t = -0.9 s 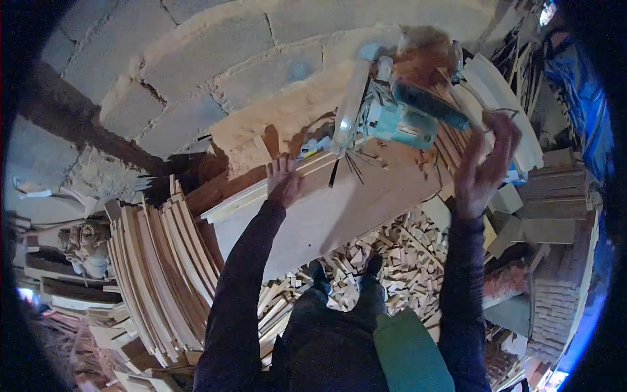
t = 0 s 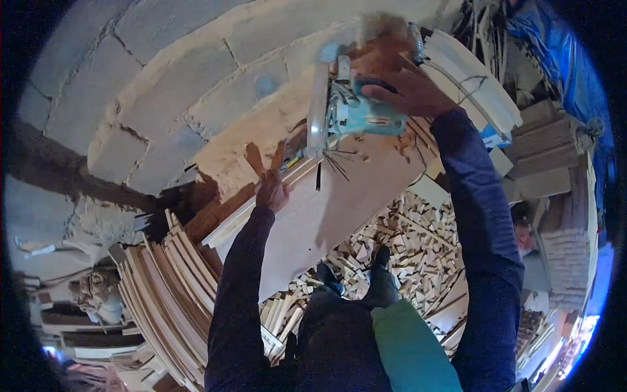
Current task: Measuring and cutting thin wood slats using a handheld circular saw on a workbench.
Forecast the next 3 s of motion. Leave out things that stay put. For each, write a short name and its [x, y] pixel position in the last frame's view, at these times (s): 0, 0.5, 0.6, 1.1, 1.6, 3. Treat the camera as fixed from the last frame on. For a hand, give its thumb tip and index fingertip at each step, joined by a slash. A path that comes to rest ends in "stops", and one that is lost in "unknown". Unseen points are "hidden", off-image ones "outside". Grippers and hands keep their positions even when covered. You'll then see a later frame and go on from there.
teal circular saw: [357, 108] [358, 107] [358, 108] [356, 139] [355, 147] [355, 107]
right hand: [367, 92]/[361, 77] [363, 96]/[360, 77] [362, 97]/[361, 79] [355, 161]/[371, 135] [352, 181]/[373, 163] [391, 90]/[381, 70]

